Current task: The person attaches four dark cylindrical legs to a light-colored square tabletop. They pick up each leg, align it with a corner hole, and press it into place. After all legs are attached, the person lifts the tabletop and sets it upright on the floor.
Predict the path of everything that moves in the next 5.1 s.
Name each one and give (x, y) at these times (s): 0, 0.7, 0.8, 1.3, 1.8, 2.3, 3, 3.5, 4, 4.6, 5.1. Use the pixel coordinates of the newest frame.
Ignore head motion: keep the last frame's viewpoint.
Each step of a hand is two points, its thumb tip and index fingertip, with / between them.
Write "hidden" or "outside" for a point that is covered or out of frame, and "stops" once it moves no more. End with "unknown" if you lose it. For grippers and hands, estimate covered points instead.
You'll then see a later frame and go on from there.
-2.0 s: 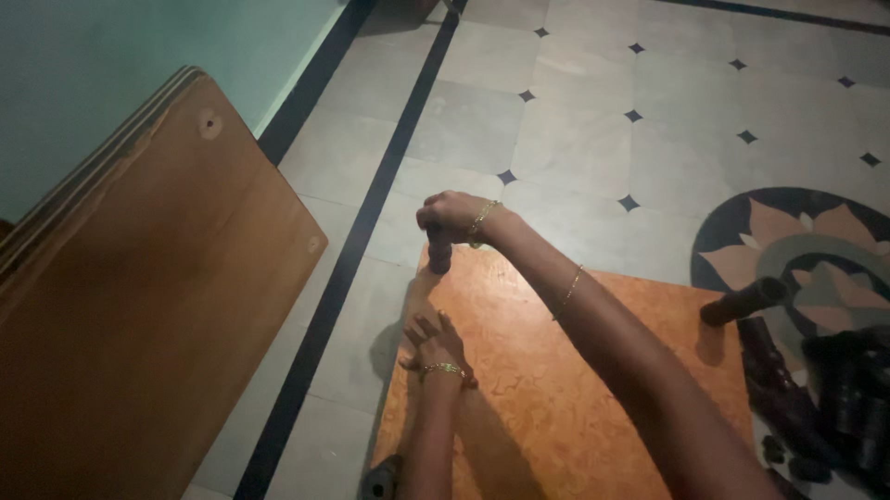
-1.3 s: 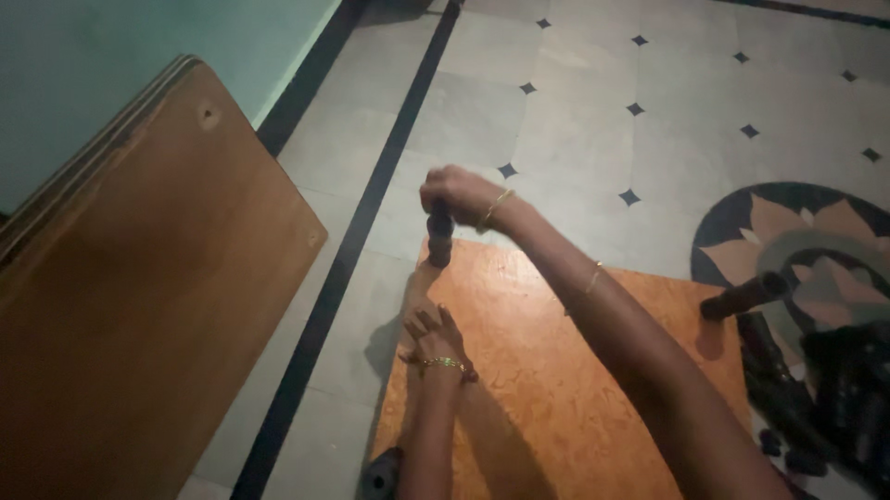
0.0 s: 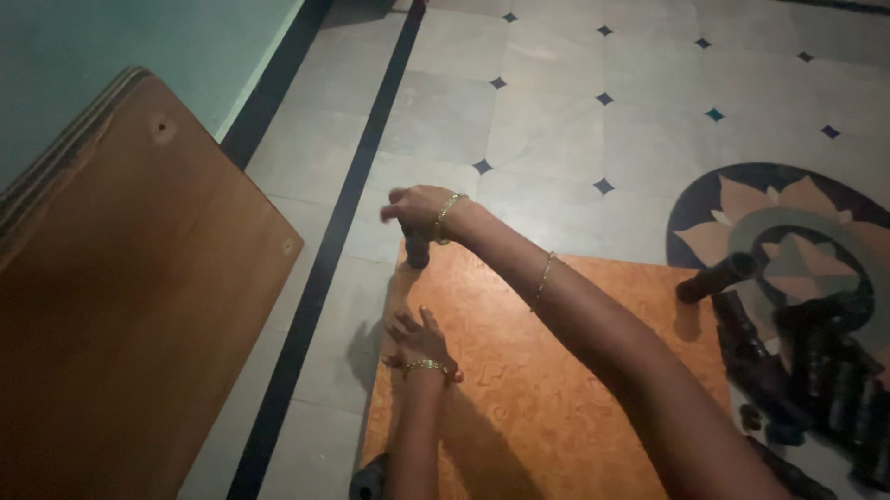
left hand: (458, 378)/(421, 307) (465, 374)/(421, 302) (467, 372)/(421, 301) (456, 315)/(412, 290) (428, 228)/(407, 213) (426, 225)/(413, 203) (419, 229)/(416, 196) (413, 231)/(422, 200) (416, 224)/(413, 198) (423, 230)/(421, 203) (430, 227)/(416, 205)
right hand: (411, 244)/(385, 222) (430, 251)/(412, 220) (426, 245)/(395, 184) (484, 335)/(491, 267) stops

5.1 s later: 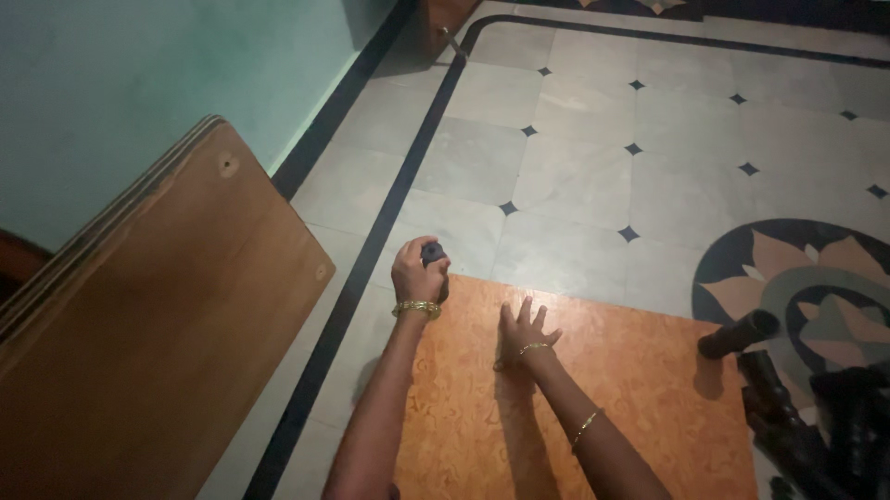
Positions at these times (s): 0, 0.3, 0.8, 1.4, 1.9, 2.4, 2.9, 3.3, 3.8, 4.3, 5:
left hand: (445, 261)/(433, 240) (435, 263)/(431, 231) (453, 256)/(421, 249) (435, 262)/(428, 236) (441, 266)/(429, 223) (435, 267)/(421, 227) (442, 266)/(435, 220) (436, 266)/(433, 222) (439, 267)/(439, 227) (440, 268)/(445, 235) (443, 263)/(426, 235)

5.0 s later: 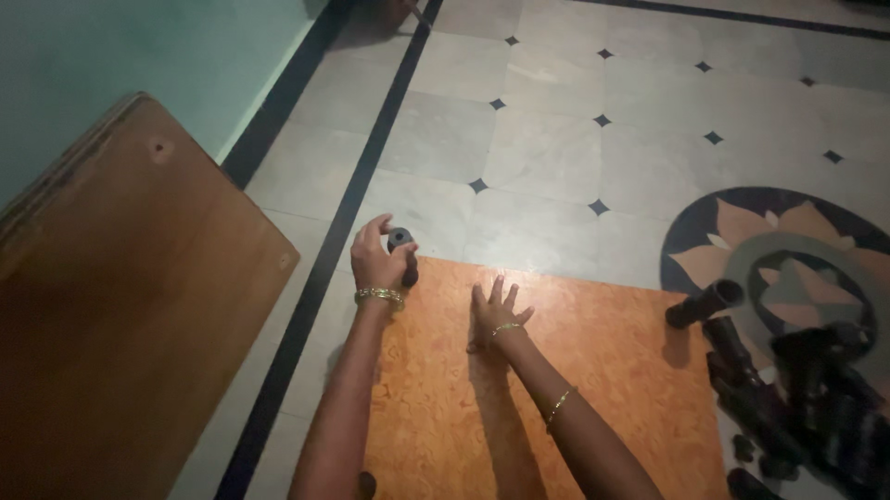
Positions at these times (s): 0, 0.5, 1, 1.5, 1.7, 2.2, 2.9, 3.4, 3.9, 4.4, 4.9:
dark cylindrical leg piece: hidden hidden hidden hidden hidden hidden hidden hidden hidden (789, 448) (854, 400)
left hand: (410, 246)/(390, 217) (405, 246)/(389, 218) (410, 244)/(388, 222) (411, 252)/(389, 218) (412, 244)/(388, 219) (399, 248)/(398, 217) (487, 389)/(452, 346) (522, 461)/(494, 397) (576, 469)/(567, 383) (583, 451)/(572, 370) (587, 377)/(573, 358)
right hand: (468, 351)/(477, 285) (467, 347)/(476, 283) (467, 351)/(478, 284) (470, 350)/(477, 284) (469, 348)/(478, 285) (470, 350)/(478, 286) (480, 349)/(482, 318) (816, 386)/(810, 348) (802, 460)/(803, 444) (764, 454)/(770, 434) outside/(852, 373)

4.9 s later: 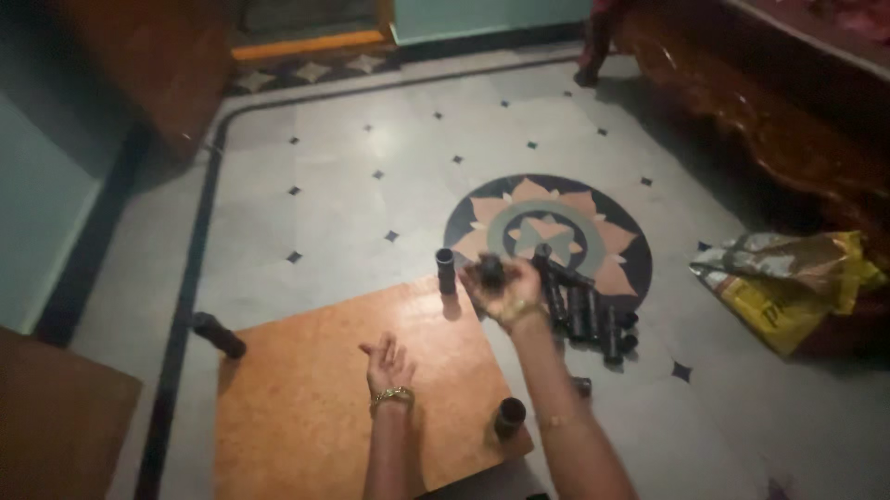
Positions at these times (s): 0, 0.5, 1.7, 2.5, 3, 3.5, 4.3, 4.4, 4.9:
dark cylindrical leg piece: (491, 272) (536, 297) (546, 317) (479, 246) (446, 248) stops
left hand: (369, 341)/(370, 337) (225, 451)/(273, 357) (414, 413)/(363, 354) (386, 368)/(365, 319) (392, 386)/(378, 330) stops
right hand: (509, 262)/(485, 258) (558, 322)/(539, 302) (466, 367)/(471, 321) (466, 251)/(458, 241) (443, 248)/(441, 230) (441, 256)/(442, 235) (438, 259)/(427, 229) (438, 256)/(437, 237) (433, 255)/(432, 226)

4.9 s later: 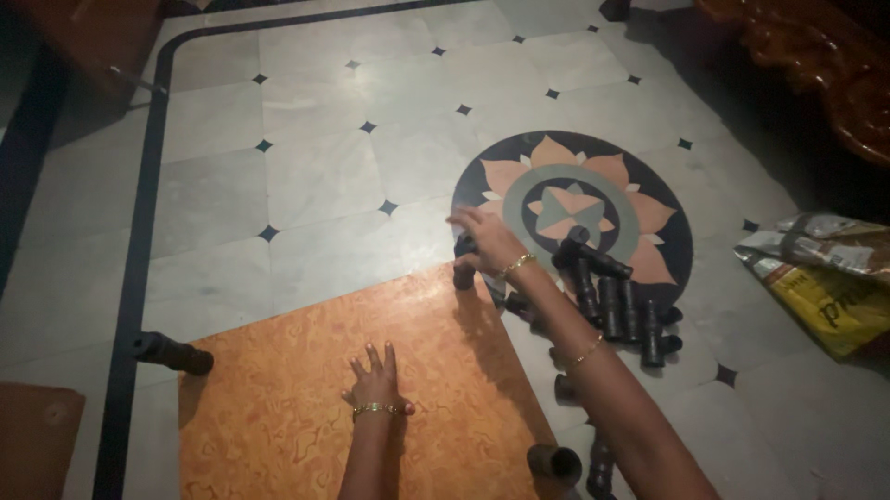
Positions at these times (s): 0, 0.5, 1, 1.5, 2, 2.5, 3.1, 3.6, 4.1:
right hand: (456, 262)/(455, 224) (469, 261)/(469, 227) (459, 258)/(466, 232) (456, 257)/(470, 237) (465, 253)/(465, 237) (576, 264)/(586, 238) (572, 308)/(572, 295) (519, 295)/(524, 288) (517, 294)/(527, 286)

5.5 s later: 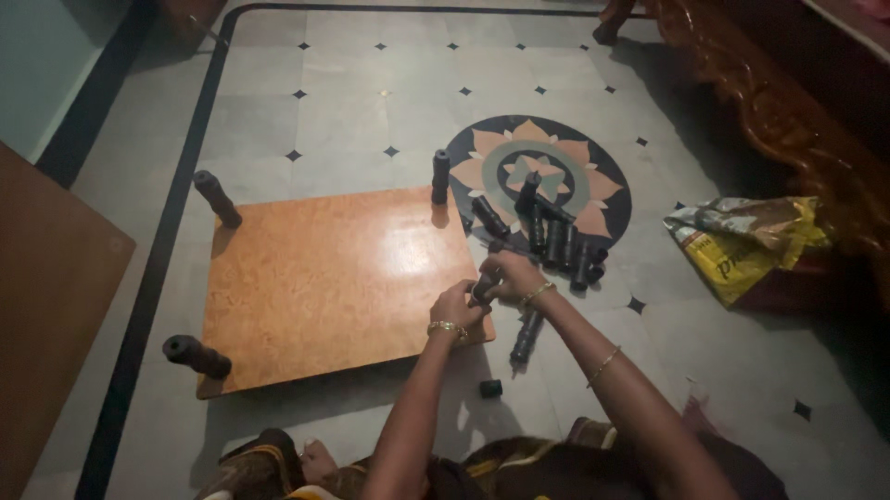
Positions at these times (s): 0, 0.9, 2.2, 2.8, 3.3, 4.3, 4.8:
right hand: (491, 297)/(486, 271) (490, 300)/(471, 278) (490, 297)/(490, 280) (489, 301)/(491, 278) (495, 295)/(488, 282) (496, 296)/(503, 286) (490, 290)/(484, 281)

